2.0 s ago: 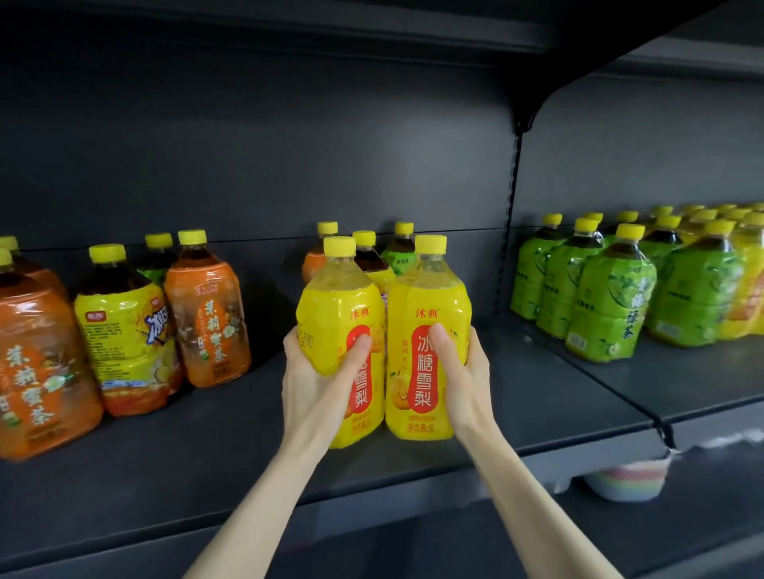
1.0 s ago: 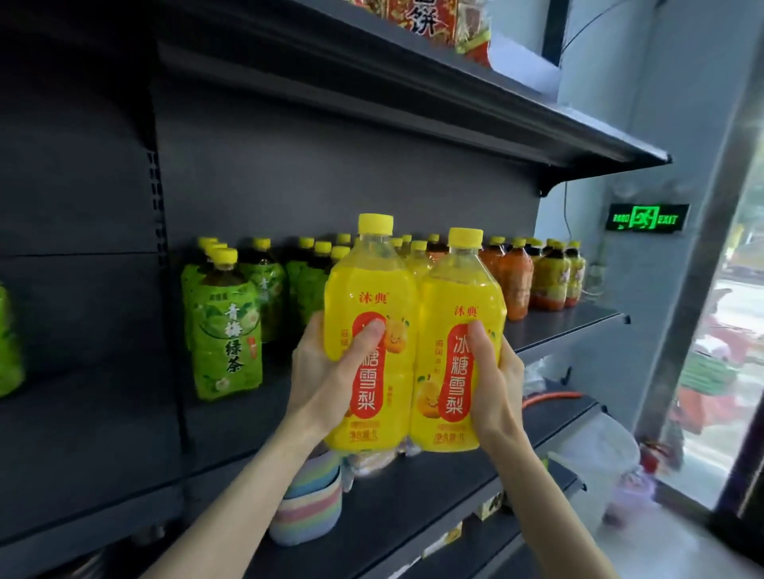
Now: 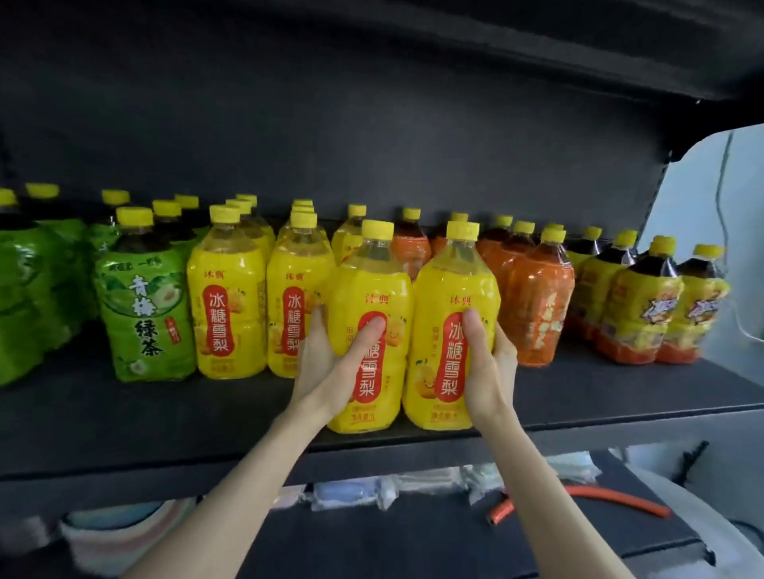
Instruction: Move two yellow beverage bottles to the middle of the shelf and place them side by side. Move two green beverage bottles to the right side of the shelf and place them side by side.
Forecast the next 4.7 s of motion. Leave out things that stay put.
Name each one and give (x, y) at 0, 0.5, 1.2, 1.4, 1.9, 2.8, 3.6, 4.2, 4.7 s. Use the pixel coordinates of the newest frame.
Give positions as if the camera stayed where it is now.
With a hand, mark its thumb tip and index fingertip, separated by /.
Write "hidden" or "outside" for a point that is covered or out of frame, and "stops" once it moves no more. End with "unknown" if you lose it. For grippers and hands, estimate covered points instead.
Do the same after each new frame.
yellow pear drink bottle: (369, 334) (315, 334) (302, 327) (302, 327) (302, 327) (362, 334) (368, 304) stops
yellow pear drink bottle: (451, 332) (395, 314) (364, 288) (363, 285) (363, 281) (353, 242) stops
left hand: (387, 320)/(346, 286) (330, 324)/(303, 298) (306, 317)/(289, 291) (306, 318)/(290, 293) (306, 319)/(289, 290) (308, 304)/(318, 295) (321, 289)/(288, 241) (324, 289)/(290, 244) (301, 300)/(288, 278)
right hand: (461, 305)/(454, 309) (400, 307)/(409, 293) (359, 278)/(374, 268) (356, 274)/(377, 266) (361, 275)/(376, 263) (374, 316)/(375, 288) (376, 280)/(378, 270) (368, 277)/(387, 267) (370, 298)/(394, 259)

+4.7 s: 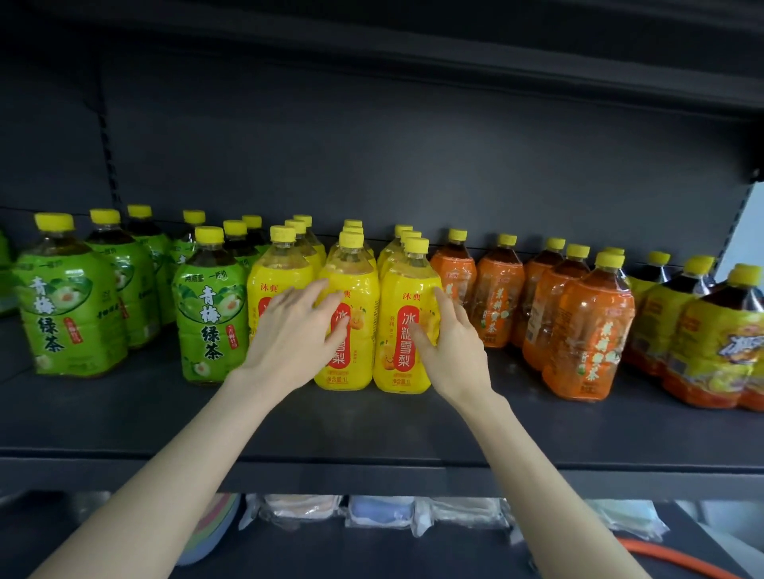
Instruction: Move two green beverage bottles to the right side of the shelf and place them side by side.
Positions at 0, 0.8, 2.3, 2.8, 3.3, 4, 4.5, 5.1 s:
left hand: (345, 315)/(335, 293) outside outside outside outside outside outside outside
right hand: (411, 317)/(437, 279) outside outside outside outside outside outside outside

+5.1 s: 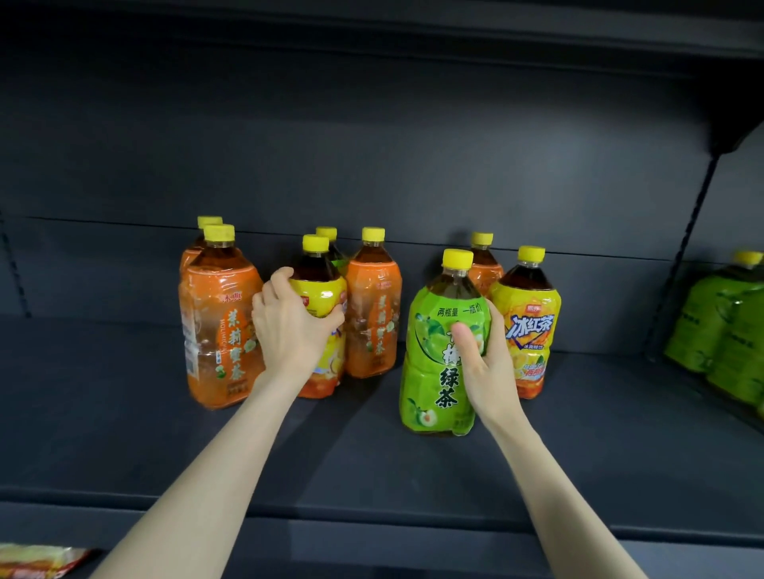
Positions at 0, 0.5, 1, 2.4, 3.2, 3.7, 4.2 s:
yellow-label iced tea bottle: (314, 320) (392, 319) stops
green tea bottle: (445, 347) (451, 344) (455, 341) (674, 450) outside outside outside
green tea bottle: (333, 255) (333, 255) (325, 294) (540, 430) outside outside outside
orange jasmine tea bottle: (372, 308) (414, 265) (412, 282) stops
left hand: (339, 301)/(288, 268) (398, 309)/(364, 267) (347, 283)/(290, 268) (571, 410)/(526, 366) outside outside outside
right hand: (455, 324)/(475, 292) (460, 317)/(479, 289) (462, 316)/(484, 291) (732, 403)/(647, 393) outside outside outside

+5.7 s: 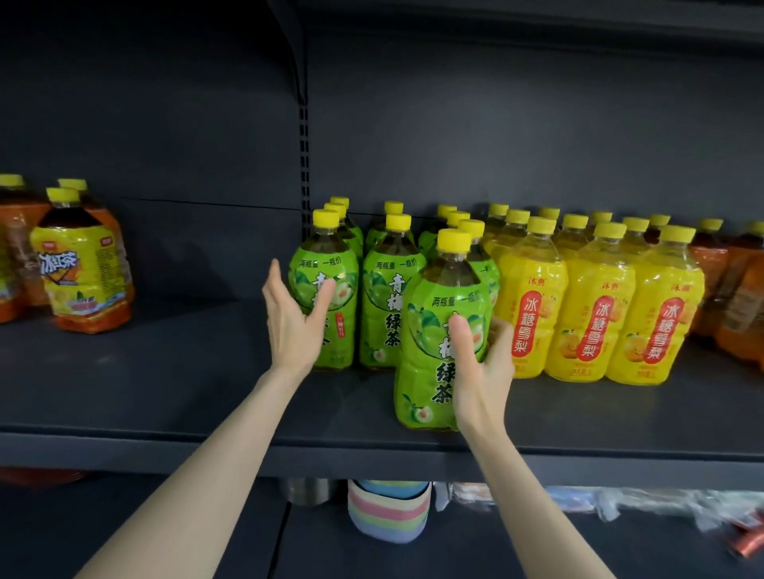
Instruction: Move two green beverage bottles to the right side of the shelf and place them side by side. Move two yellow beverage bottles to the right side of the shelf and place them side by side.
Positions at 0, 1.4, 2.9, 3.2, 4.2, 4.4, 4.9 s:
yellow-label iced tea bottle: (80, 265) (80, 265) (80, 265) (80, 265) (82, 264) (82, 263) outside
yellow-label iced tea bottle: (7, 277) (7, 277) (7, 277) (7, 277) outside (6, 265) outside
green tea bottle: (442, 337) (392, 302) (399, 298) stops
left hand: (330, 278)/(276, 257) (331, 287)/(302, 273) (254, 299)/(254, 299) (66, 290)/(72, 286) outside outside outside
right hand: (453, 319)/(468, 309) (380, 323)/(430, 301) (327, 297)/(341, 282) (158, 282)/(180, 267) (30, 247)/(123, 229) (28, 250)/(101, 251) outside/(15, 257)

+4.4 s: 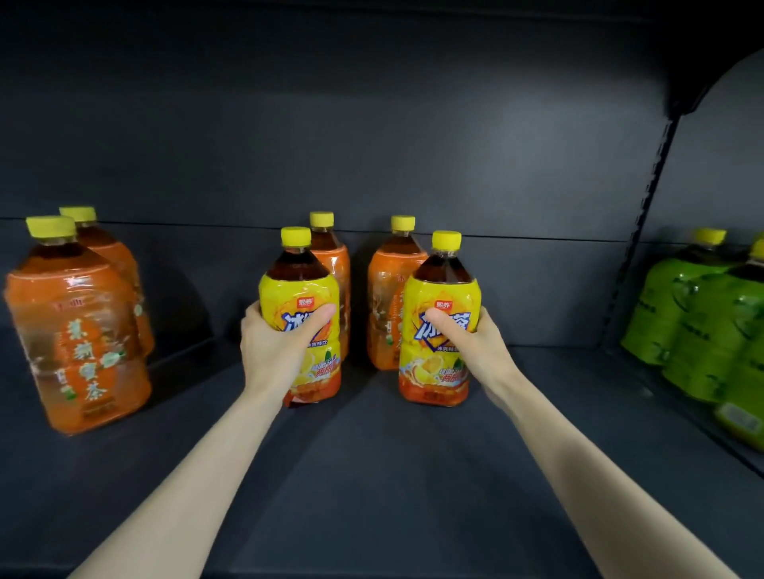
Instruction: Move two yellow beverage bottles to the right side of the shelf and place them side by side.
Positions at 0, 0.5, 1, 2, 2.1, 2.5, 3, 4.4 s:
yellow-label iced tea bottle: (439, 322) (497, 370) outside outside outside outside outside outside
yellow-label iced tea bottle: (300, 320) (359, 359) outside outside outside outside outside outside
left hand: (333, 305)/(280, 296) (396, 339)/(351, 310) outside outside outside outside outside outside
right hand: (423, 314)/(443, 304) (477, 339)/(501, 337) unknown

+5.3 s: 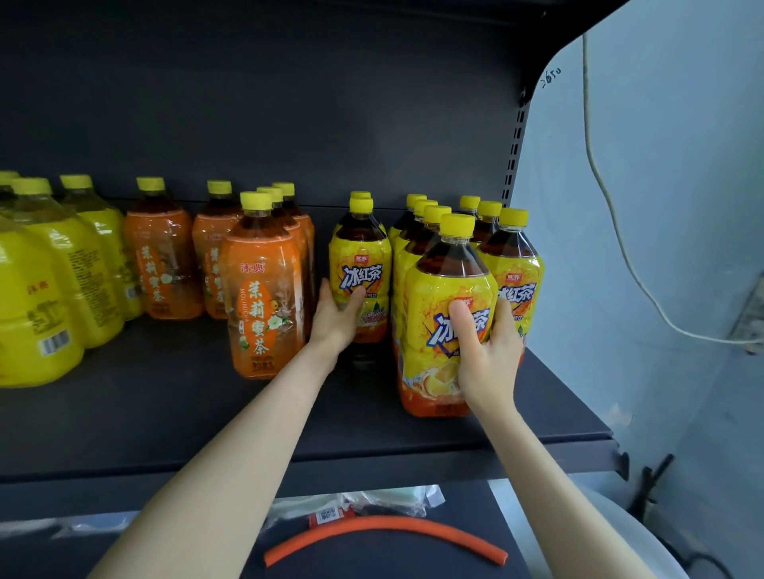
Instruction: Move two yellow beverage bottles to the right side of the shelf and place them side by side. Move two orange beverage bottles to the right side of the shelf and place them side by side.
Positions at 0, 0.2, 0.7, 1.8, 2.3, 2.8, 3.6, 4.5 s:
yellow-label iced tea bottle: (446, 322) (446, 323) (365, 321) (359, 296) stops
yellow-label iced tea bottle: (359, 275) (352, 220) (352, 220) (352, 220) (352, 220) (352, 220) hidden hidden
left hand: (362, 283)/(332, 271) (354, 285)/(346, 277) (352, 296)/(339, 285) (367, 287)/(341, 272) (372, 283)/(341, 275) (264, 320)/(215, 281) (254, 332)/(233, 270) outside
right hand: (453, 300)/(462, 298) (457, 299)/(463, 301) (384, 298)/(388, 305) (414, 294)/(440, 241) (414, 299)/(439, 237) (332, 283)/(340, 263) (245, 272)/(276, 224) outside

